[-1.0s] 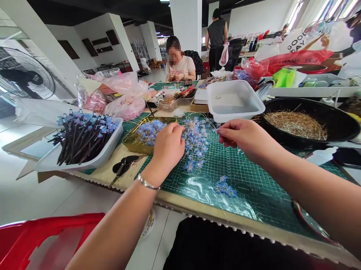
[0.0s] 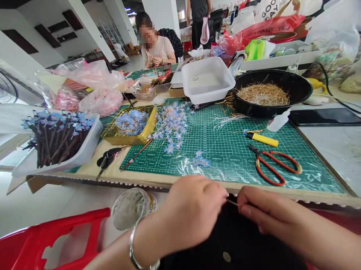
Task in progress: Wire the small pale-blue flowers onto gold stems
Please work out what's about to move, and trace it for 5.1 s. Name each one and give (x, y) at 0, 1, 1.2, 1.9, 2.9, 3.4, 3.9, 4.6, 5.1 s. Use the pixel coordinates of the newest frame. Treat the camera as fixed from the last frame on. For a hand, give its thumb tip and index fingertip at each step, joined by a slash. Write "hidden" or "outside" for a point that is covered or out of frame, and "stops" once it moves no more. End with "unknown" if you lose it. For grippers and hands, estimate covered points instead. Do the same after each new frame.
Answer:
pale-blue flower on gold wire: (227, 167) (211, 132) (216, 129) (248, 109) hidden hidden hidden hidden hidden
small pale-blue flower head: (205, 163) (205, 163) (205, 163) hidden (243, 207) (225, 197) (225, 200) (226, 201) (229, 205)
left hand: (218, 194)/(218, 203) (203, 129)/(207, 132) (195, 134)/(198, 137) (211, 161)/(216, 158) (247, 214)/(241, 215) (226, 202)/(230, 197) (224, 204)/(231, 197) (225, 204)/(233, 196) (225, 208)/(234, 202)
right hand: (240, 207)/(241, 216) (208, 130)/(211, 134) (215, 129)/(217, 131) (248, 109)/(252, 111) (245, 205)/(254, 214) (284, 214)/(274, 209) (278, 232)/(266, 224) (278, 236)/(263, 228) unknown

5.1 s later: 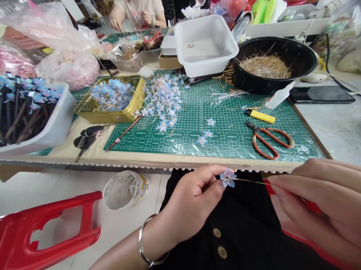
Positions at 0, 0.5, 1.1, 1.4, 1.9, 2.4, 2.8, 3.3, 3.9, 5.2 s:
pale-blue flower on gold wire: hidden hidden (264, 177) (240, 183) (234, 180) (235, 185) (232, 179) (206, 147) (207, 157) (207, 158)
small pale-blue flower head: (228, 178) (232, 182) (229, 178) (234, 181) (232, 180) (234, 185) (231, 179) (206, 147) (208, 157) (207, 158)
left hand: (226, 181)/(234, 175) (226, 184)/(235, 181) (224, 179)/(236, 181) (233, 183)/(237, 190) (226, 181)/(227, 170) (234, 185)/(232, 180) (230, 176)/(223, 171) (205, 151)/(199, 150) (208, 159)/(201, 157) (205, 157)/(200, 156)

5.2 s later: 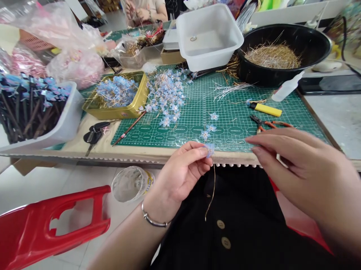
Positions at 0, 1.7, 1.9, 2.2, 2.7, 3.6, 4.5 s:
pale-blue flower on gold wire: (209, 150) (216, 156) (225, 160) (222, 159) (225, 161) stops
small pale-blue flower head: (209, 150) (216, 156) (226, 160) stops
left hand: (207, 149)/(202, 148) (217, 157)/(212, 157) (226, 159)/(217, 157) (225, 162)/(218, 159) (224, 160)/(219, 159) (218, 163)/(220, 162) (215, 165)/(220, 164)

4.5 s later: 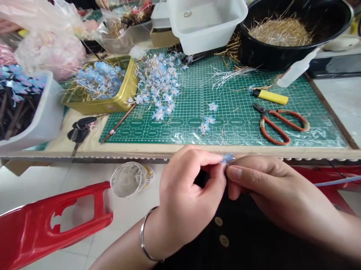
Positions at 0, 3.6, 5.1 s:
pale-blue flower on gold wire: (228, 158) (216, 165) (221, 166)
small pale-blue flower head: (228, 158) (216, 165) (221, 166)
left hand: (215, 163)/(221, 164) (207, 171)/(209, 188) (210, 173)/(213, 182)
right hand: (225, 169)/(234, 201) (247, 184)/(244, 192) (236, 172)/(239, 188)

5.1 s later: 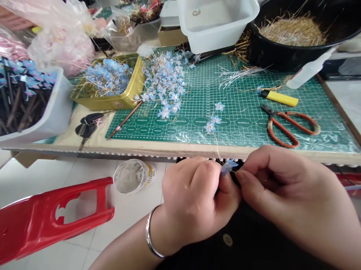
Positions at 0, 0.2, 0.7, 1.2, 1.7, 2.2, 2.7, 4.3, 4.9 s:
pale-blue flower on gold wire: (228, 167) (229, 166) (231, 164) (233, 167) (234, 168) (251, 182) (243, 179) (235, 189) (237, 151)
small pale-blue flower head: (228, 167) (229, 166) (231, 164) (233, 167) (234, 168) (251, 182) (243, 179) hidden (237, 151)
left hand: (217, 172)/(220, 181) (218, 174)/(221, 183) (220, 172)/(223, 183) (221, 174)/(225, 182) (224, 174)/(229, 176) (242, 185)/(243, 193) (237, 182)/(228, 197) unknown
right hand: (244, 172)/(247, 189) (242, 170)/(245, 185) (236, 167)/(241, 182) (239, 168)/(244, 184) (262, 173)/(253, 166) (243, 170)/(249, 179) (307, 142)/(324, 151) (265, 155)/(260, 168) (236, 150)/(245, 164)

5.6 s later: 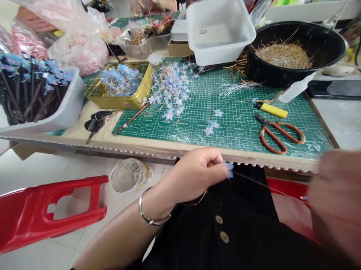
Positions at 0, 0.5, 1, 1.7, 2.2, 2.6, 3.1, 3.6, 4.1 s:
pale-blue flower on gold wire: (229, 170) (230, 171) (231, 167) (231, 168) (231, 168) (230, 165) (235, 167) (234, 179) (231, 204)
small pale-blue flower head: (229, 170) (232, 171) (231, 167) (231, 168) (231, 168) (230, 165) (235, 167) (234, 179) (231, 204)
left hand: (228, 169)/(215, 174) (242, 167)/(226, 177) (237, 169)/(228, 176) (233, 173)/(223, 182) (232, 173)/(223, 181) (228, 171)/(222, 179) (233, 170)/(226, 179) (231, 180)/(223, 186) (224, 208)/(212, 206)

